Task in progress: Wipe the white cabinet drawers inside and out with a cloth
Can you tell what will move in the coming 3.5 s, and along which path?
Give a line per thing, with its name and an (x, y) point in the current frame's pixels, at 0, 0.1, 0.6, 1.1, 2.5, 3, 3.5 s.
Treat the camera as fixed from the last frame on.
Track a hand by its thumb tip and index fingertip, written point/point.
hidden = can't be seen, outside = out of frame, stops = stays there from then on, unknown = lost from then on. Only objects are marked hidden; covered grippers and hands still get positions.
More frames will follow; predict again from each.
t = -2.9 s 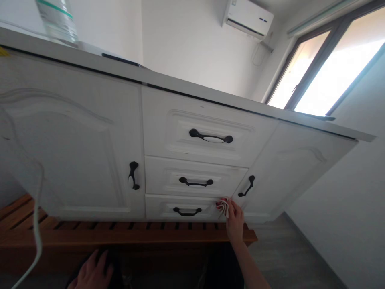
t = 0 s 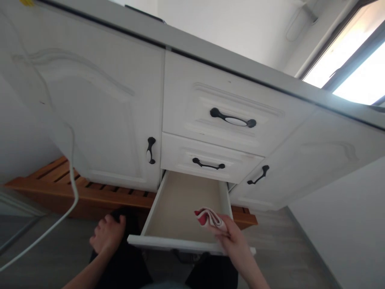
red and white cloth: (209, 219) (199, 229) (181, 214) hidden (214, 188) (215, 234) hidden
right hand: (219, 240)/(209, 222) (215, 241)/(202, 224) (184, 216)/(178, 210) unknown

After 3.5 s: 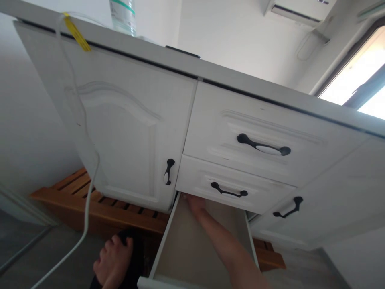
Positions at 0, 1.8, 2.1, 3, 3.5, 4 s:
red and white cloth: hidden (211, 209) (214, 279) (227, 258) (181, 248) hidden
right hand: (185, 192)/(182, 191) (217, 211)/(212, 205) (222, 281)/(215, 271) (231, 278)/(231, 269) (180, 265)/(180, 248) unknown

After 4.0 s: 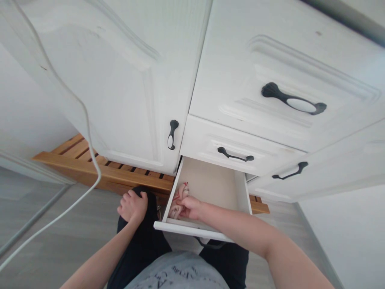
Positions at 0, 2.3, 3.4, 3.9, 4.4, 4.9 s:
red and white cloth: hidden (181, 199) (177, 223) outside (237, 233) (244, 183)
white drawer with black handle: (208, 205) (208, 205) (208, 205) (208, 205) (214, 201) (215, 176)

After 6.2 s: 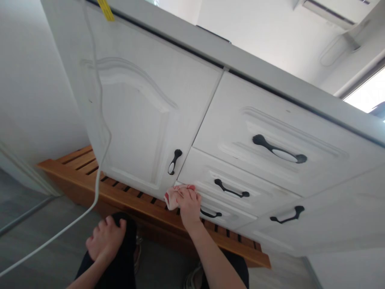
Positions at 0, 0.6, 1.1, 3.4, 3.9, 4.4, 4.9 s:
red and white cloth: (174, 197) (243, 233) (200, 209) (220, 235) (224, 236) (205, 252) (199, 246)
left hand: (121, 218)/(113, 224) (127, 217)/(118, 222) (127, 217)/(119, 222) (127, 220)/(117, 216) unknown
right hand: (176, 198)/(175, 195) (255, 237)/(246, 228) (205, 213)/(204, 203) (224, 230)/(219, 229) (233, 236)/(228, 229) (209, 253)/(204, 244) (191, 267)/(199, 243)

